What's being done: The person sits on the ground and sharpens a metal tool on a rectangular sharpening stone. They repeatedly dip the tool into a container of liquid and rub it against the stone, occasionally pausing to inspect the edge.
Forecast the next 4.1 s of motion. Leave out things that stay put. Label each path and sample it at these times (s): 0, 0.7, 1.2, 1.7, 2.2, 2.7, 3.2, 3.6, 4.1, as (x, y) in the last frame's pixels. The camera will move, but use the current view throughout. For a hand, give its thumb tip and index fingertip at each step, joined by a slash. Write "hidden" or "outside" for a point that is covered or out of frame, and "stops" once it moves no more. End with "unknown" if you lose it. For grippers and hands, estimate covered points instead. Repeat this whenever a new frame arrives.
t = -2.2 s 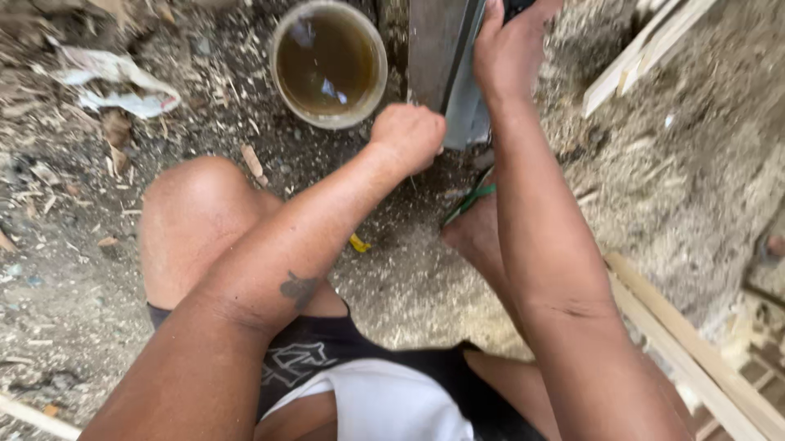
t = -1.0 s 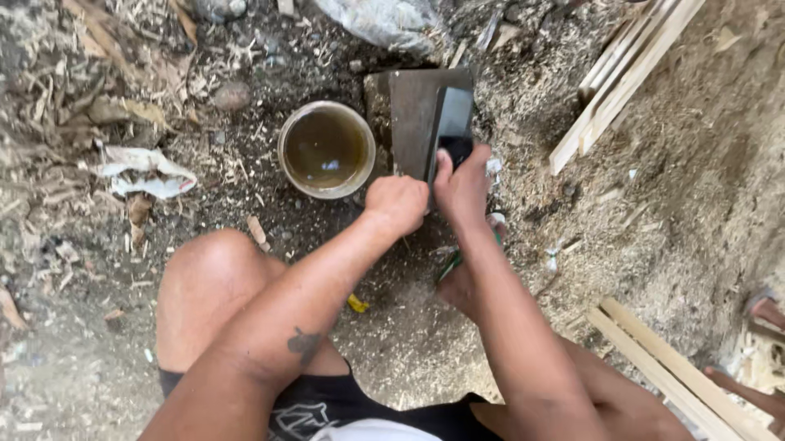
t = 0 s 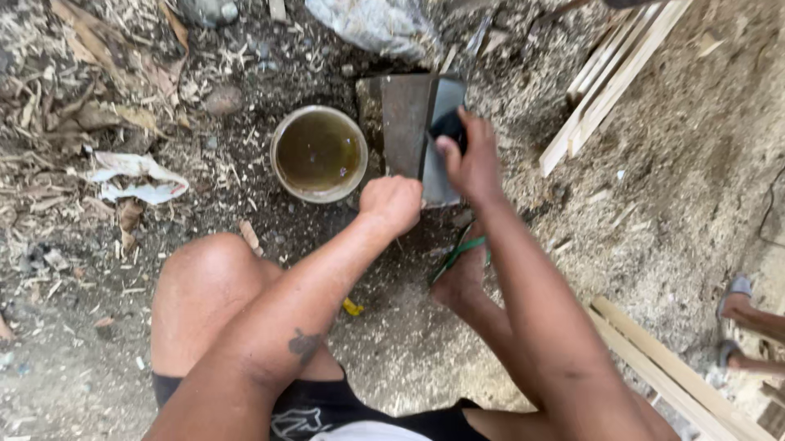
black metal blade holder: (449, 129) (454, 94) (462, 91) (550, 259) (589, 267) (606, 227) (598, 237) (536, 224) (453, 173)
gray rectangular sharpening stone: (439, 145) (439, 145) (439, 145) (439, 145) (454, 132) (434, 154) (434, 150) (451, 182) (434, 172)
left hand: (405, 206)/(408, 205) (433, 198)/(413, 197) (426, 195)/(418, 190) (452, 191)/(411, 166) (465, 181)/(437, 151) (467, 216)/(444, 150) (444, 186)/(442, 123) (474, 150)/(451, 142) (426, 175)/(459, 145)
right hand: (440, 144)/(462, 114) (443, 110)/(473, 80) (448, 92)/(485, 59) (552, 253)/(542, 248) (603, 263)/(577, 256) (617, 223)/(600, 216) (616, 224)/(583, 215) (550, 224)/(511, 215) (450, 189)/(466, 161)

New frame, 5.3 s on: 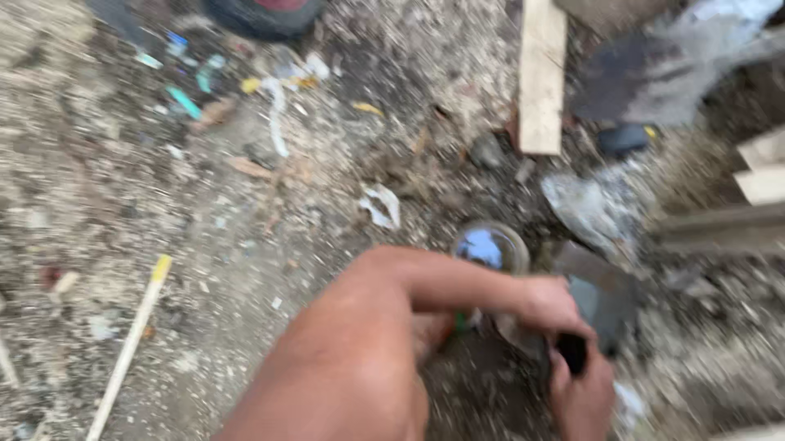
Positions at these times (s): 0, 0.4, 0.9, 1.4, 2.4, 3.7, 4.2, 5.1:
black metal blade holder: (570, 352) (580, 342) (580, 350) (586, 344) (592, 332) (578, 355) (576, 362) (591, 332)
gray rectangular sharpening stone: (580, 312) (568, 333) (576, 329) (597, 286) (567, 359) (583, 334) stops
left hand: (563, 339)/(596, 340) (578, 311)/(600, 319) (569, 326)/(599, 330) (573, 326)/(609, 324) (581, 323)/(590, 304) (533, 398)/(546, 302) (529, 400)/(545, 306) (553, 380)/(548, 303)
right hand: (558, 349)/(583, 332) (571, 339)/(609, 324) (572, 350)/(606, 336) (576, 345)/(611, 335) (578, 343)/(613, 335) (569, 359)/(612, 323) (564, 366)/(610, 330) (575, 340)/(627, 306)

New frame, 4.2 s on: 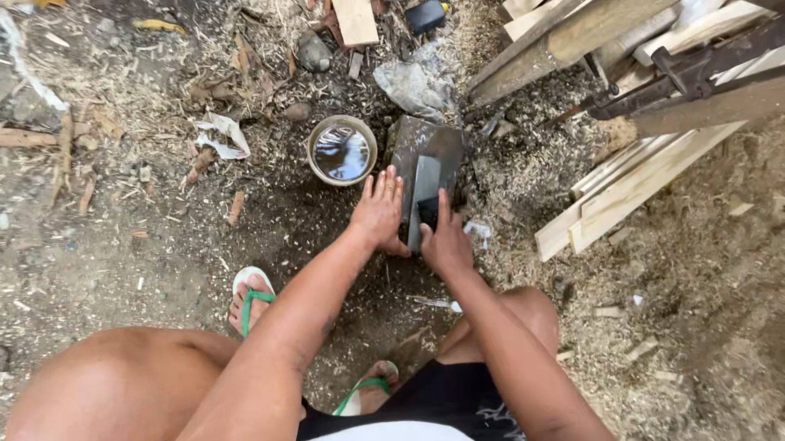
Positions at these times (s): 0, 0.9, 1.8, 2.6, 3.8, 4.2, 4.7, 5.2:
black metal blade holder: (429, 212) (433, 183) (442, 148) (438, 168) (446, 166) (448, 144) stops
left hand: (405, 256)/(396, 176) (417, 233)/(398, 174) (398, 235)/(403, 180) (404, 249)/(397, 214) (393, 267)/(386, 243) (391, 272)/(387, 247) (385, 266)/(380, 241) (386, 273)/(383, 248)
right hand: (423, 219)/(445, 176) (424, 195)/(451, 152) (433, 163)/(463, 128) (430, 181)/(457, 150) (434, 180)/(466, 151) (438, 163)/(467, 134) stops

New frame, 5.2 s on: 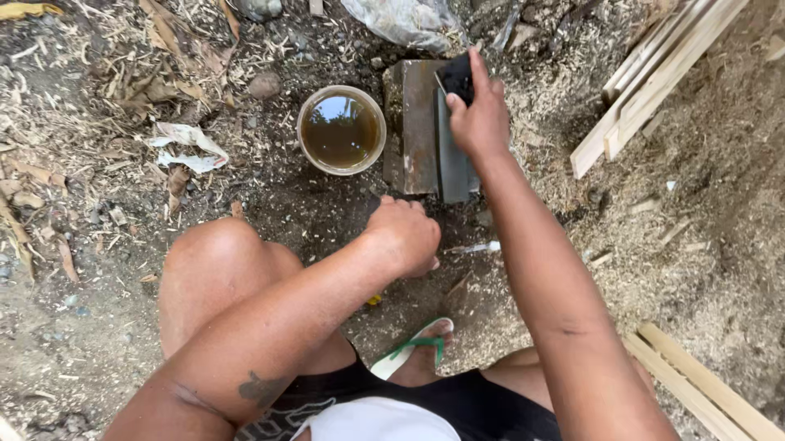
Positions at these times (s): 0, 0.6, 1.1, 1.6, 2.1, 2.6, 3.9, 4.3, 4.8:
black metal blade holder: (456, 77) (460, 116) (460, 116) (461, 118) (460, 127) (461, 119) (455, 91) (456, 134) (456, 128)
left hand: (433, 268)/(418, 236) (430, 272)/(415, 240) (426, 270)/(412, 236) (435, 265)/(427, 234) (427, 262)/(414, 230) (431, 265)/(418, 232) (429, 259)/(429, 252) stops
right hand: (453, 110)/(477, 58) (454, 136)/(469, 83) (457, 139)/(475, 87) (460, 142)/(477, 91) (456, 144)/(472, 93) (454, 137)/(473, 84) (453, 117)/(470, 65) (453, 149)/(467, 98) (453, 141)/(468, 90)

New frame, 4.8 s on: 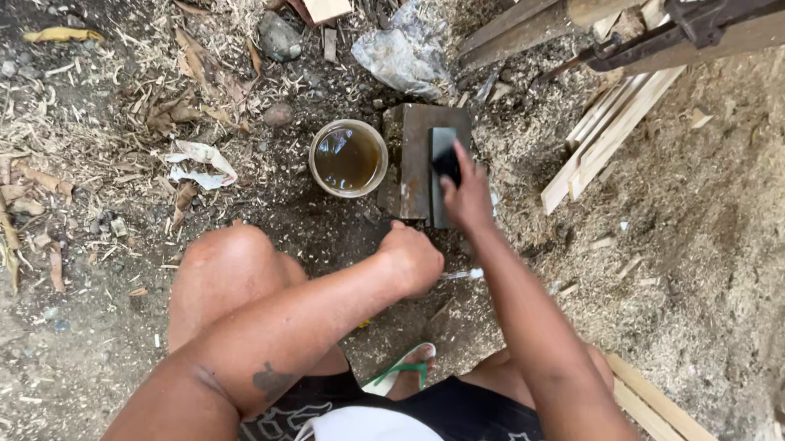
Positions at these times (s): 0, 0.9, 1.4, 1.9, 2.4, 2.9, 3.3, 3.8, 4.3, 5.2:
black metal blade holder: (446, 165) (447, 125) (332, 152) (387, 156) (454, 190) (451, 166) (451, 138) (454, 144) (454, 152) (453, 142)
left hand: (420, 275)/(419, 268) (412, 309)/(411, 293) (412, 335)/(410, 318) (404, 324)/(400, 306) (407, 303)/(406, 291) (402, 292)/(403, 280) (396, 290)/(398, 280) (403, 299)/(406, 287) stops
right hand: (443, 176)/(458, 135) (457, 116)/(432, 109) (336, 157)/(348, 139) (404, 165)/(407, 152) (447, 200)/(470, 175) (441, 176)/(468, 149) (442, 156)/(472, 132) (444, 162)/(468, 150) (443, 167)/(470, 157) (445, 161)/(467, 149)

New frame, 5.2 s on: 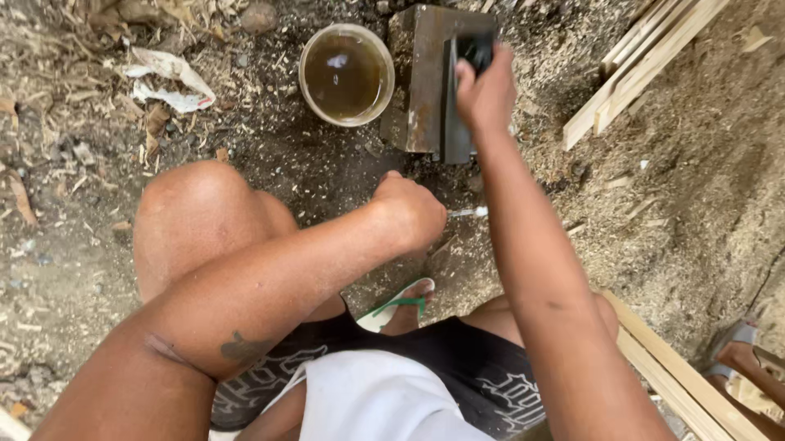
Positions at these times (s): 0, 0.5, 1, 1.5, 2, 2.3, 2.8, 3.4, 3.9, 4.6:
black metal blade holder: (473, 51) (470, 58) (480, 50) (529, 173) (540, 198) (548, 206) (531, 205) (534, 208) (531, 213) (533, 206)
left hand: (411, 240)/(412, 229) (408, 242)/(410, 233) (422, 235)/(413, 217) (548, 166)/(539, 107) (578, 218)/(562, 171) (581, 226)/(569, 181) (582, 222)/(562, 176) (578, 219)/(557, 189) (569, 183)/(552, 192) (570, 227)/(565, 180)
right hand: (462, 77)/(489, 62) (461, 81)/(488, 64) (464, 70)/(489, 59) (543, 167)/(497, 165) (545, 192)/(514, 182) (551, 202)/(525, 194) (537, 199)/(507, 192) (539, 201)/(515, 196) (532, 203)/(511, 204) (538, 205)/(511, 197)

